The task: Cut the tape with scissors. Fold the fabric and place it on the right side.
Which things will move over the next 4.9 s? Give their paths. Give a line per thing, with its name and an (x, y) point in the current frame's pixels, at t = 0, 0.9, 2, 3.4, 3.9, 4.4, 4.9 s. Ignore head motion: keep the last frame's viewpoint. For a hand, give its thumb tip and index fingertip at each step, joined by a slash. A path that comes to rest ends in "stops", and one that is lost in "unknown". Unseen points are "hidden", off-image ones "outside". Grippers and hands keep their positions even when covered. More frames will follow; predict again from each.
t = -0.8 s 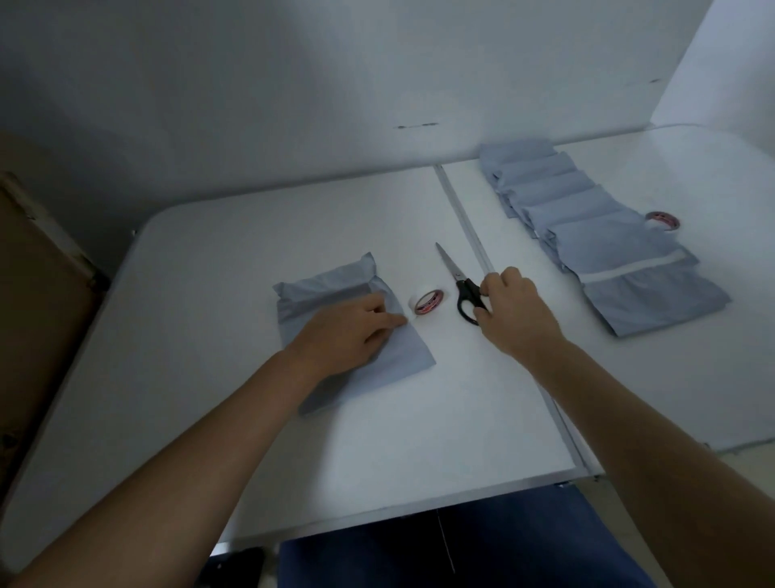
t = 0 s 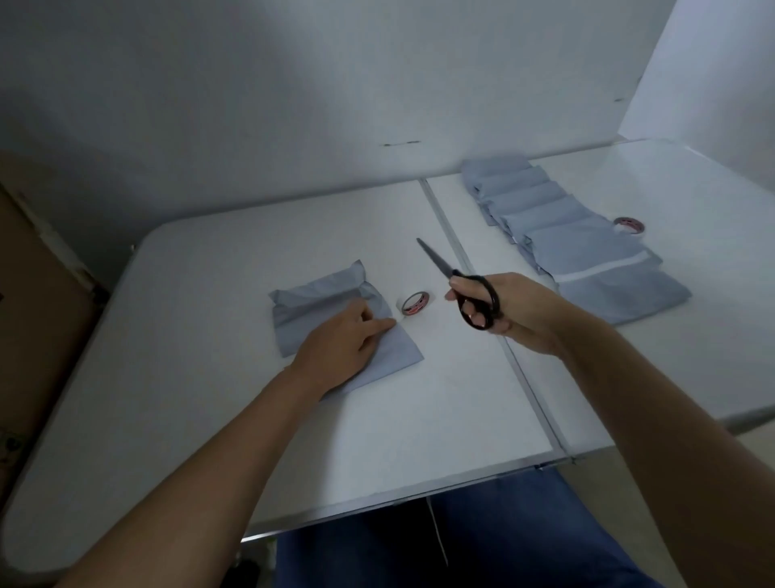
black-handled scissors: (461, 284) (438, 351) (429, 349) (458, 276) (463, 290) stops
white tape roll with red core: (414, 303) (410, 300) (412, 275) stops
left hand: (375, 329)/(392, 316) (371, 334)/(389, 317) (370, 338)/(390, 320) (369, 263)/(382, 262) (335, 370)/(345, 344) (330, 375)/(319, 339) (262, 388)/(254, 360)
right hand: (450, 280)/(447, 301) (416, 354)/(433, 369) (408, 357)/(430, 363) (469, 278)/(484, 284) (348, 380)/(339, 345) (346, 382)/(371, 332) (346, 383)/(379, 328)

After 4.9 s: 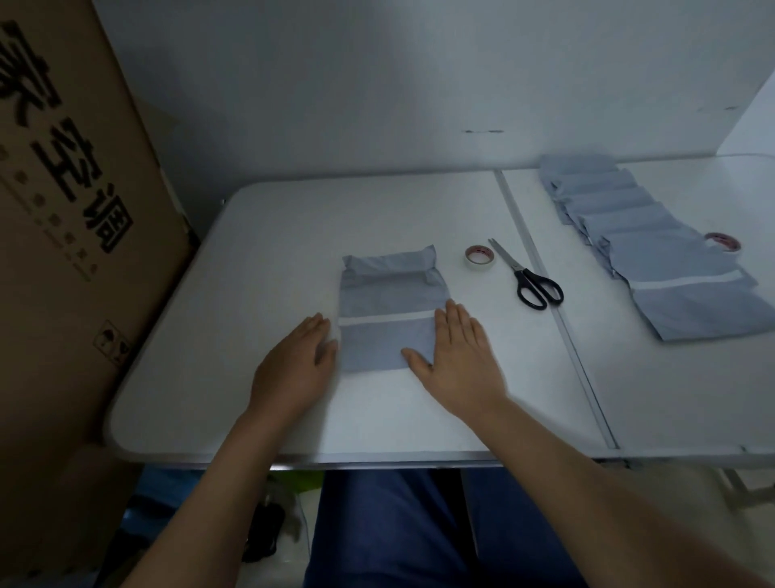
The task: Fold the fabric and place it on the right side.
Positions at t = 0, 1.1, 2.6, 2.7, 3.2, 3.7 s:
grey-blue fabric piece with white tape strip: (391, 309) (402, 299) (481, 278) (539, 271) (738, 214) (719, 312)
left hand: (330, 339)/(324, 315) (364, 293)/(364, 297) (426, 247)/(425, 252) (475, 251)/(474, 255) (683, 203)/(668, 208) (677, 307)/(666, 324)
right hand: (408, 348)/(442, 305) (462, 296)/(457, 321) (552, 240)/(554, 227) (616, 231)/(618, 219) outside outside

